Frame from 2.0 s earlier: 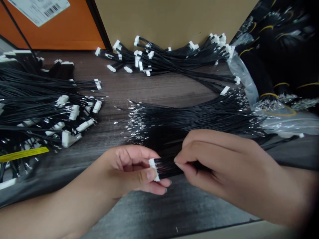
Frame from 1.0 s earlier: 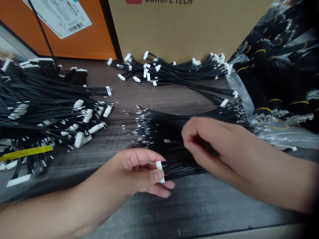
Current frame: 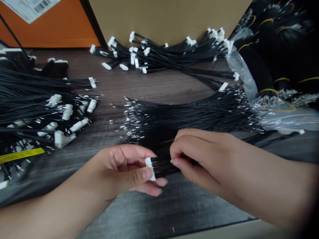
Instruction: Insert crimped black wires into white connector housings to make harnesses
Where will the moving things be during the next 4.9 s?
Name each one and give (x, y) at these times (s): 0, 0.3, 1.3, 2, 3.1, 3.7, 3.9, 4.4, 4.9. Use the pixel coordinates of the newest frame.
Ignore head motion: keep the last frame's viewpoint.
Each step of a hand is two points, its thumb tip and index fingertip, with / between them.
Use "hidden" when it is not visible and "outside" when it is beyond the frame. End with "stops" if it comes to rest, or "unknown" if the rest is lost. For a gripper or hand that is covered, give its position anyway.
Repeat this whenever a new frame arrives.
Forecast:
black wire harness with wide white connector: (163, 167) (163, 167) (170, 163) (163, 166) (162, 165) (158, 168) (169, 165) (167, 164) (163, 166)
single crimped black wire: hidden hidden hidden (214, 155) (213, 160) (209, 160) hidden hidden hidden
single crimped black wire: hidden hidden hidden hidden hidden hidden hidden (215, 146) (215, 158)
left hand: (172, 171)/(162, 160) (165, 169)/(161, 160) (168, 171)/(157, 160) (171, 168)/(160, 158) (167, 166)/(159, 158) (165, 171)/(158, 160) (166, 171)/(159, 160) (161, 168)/(157, 158) (169, 168)/(158, 158)

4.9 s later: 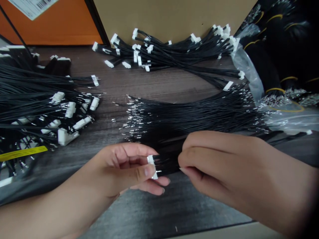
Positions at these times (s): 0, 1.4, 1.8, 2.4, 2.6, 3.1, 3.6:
black wire harness with wide white connector: (167, 165) (171, 163) (170, 163) (163, 164) (163, 165) (160, 167) (159, 167)
left hand: (174, 168)/(162, 157) (165, 164)/(161, 155) (165, 167)/(161, 156) (165, 165)/(164, 158) (164, 167)/(163, 156) (168, 168)/(164, 159) (170, 171)/(165, 163)

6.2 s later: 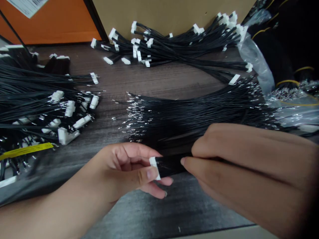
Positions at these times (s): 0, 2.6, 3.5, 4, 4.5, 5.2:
black wire harness with wide white connector: (170, 165) (170, 166) (177, 168) (179, 163) (169, 158) (165, 158)
single crimped black wire: hidden hidden hidden (203, 122) (207, 133) (213, 151)
left hand: (166, 169)/(165, 159) (169, 169)/(166, 160) (167, 193)/(167, 183) (167, 164)/(163, 175) (172, 167)/(160, 176) (178, 163)/(169, 174)

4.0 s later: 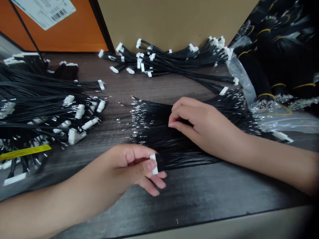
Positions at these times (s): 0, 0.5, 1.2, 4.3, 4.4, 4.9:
black wire harness with wide white connector: (177, 161) (169, 156) (165, 155) stops
single crimped black wire: (197, 126) (200, 136) (205, 151) hidden hidden hidden
left hand: (167, 161)/(164, 172) (172, 163)/(161, 171) (177, 158)/(169, 169) (173, 160)/(171, 168) stops

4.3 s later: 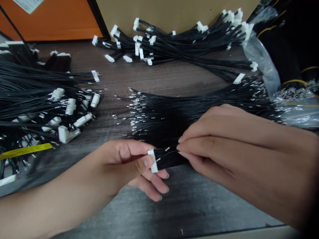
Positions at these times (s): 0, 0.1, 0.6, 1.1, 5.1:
left hand: (178, 164)/(175, 174) (179, 165)/(173, 174) (176, 163)/(173, 172) (177, 166)/(175, 172) (172, 161)/(174, 174)
right hand: (187, 147)/(182, 162) (186, 147)/(183, 161) (183, 148)/(187, 166) (182, 143)/(180, 162) (197, 154)/(164, 138)

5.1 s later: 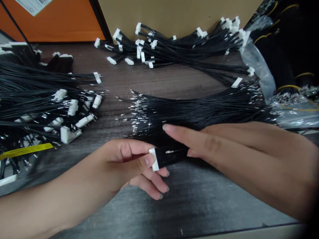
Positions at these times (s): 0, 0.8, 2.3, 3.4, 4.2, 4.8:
black wire harness with wide white connector: (170, 157) (166, 159) hidden outside hidden hidden
left hand: (172, 162)/(174, 175) (174, 166)/(175, 177) (200, 151)/(197, 117) (155, 188)/(162, 173) (170, 155)/(178, 137) (180, 158)/(175, 128)
right hand: (196, 155)/(165, 139) (185, 154)/(187, 172) unknown

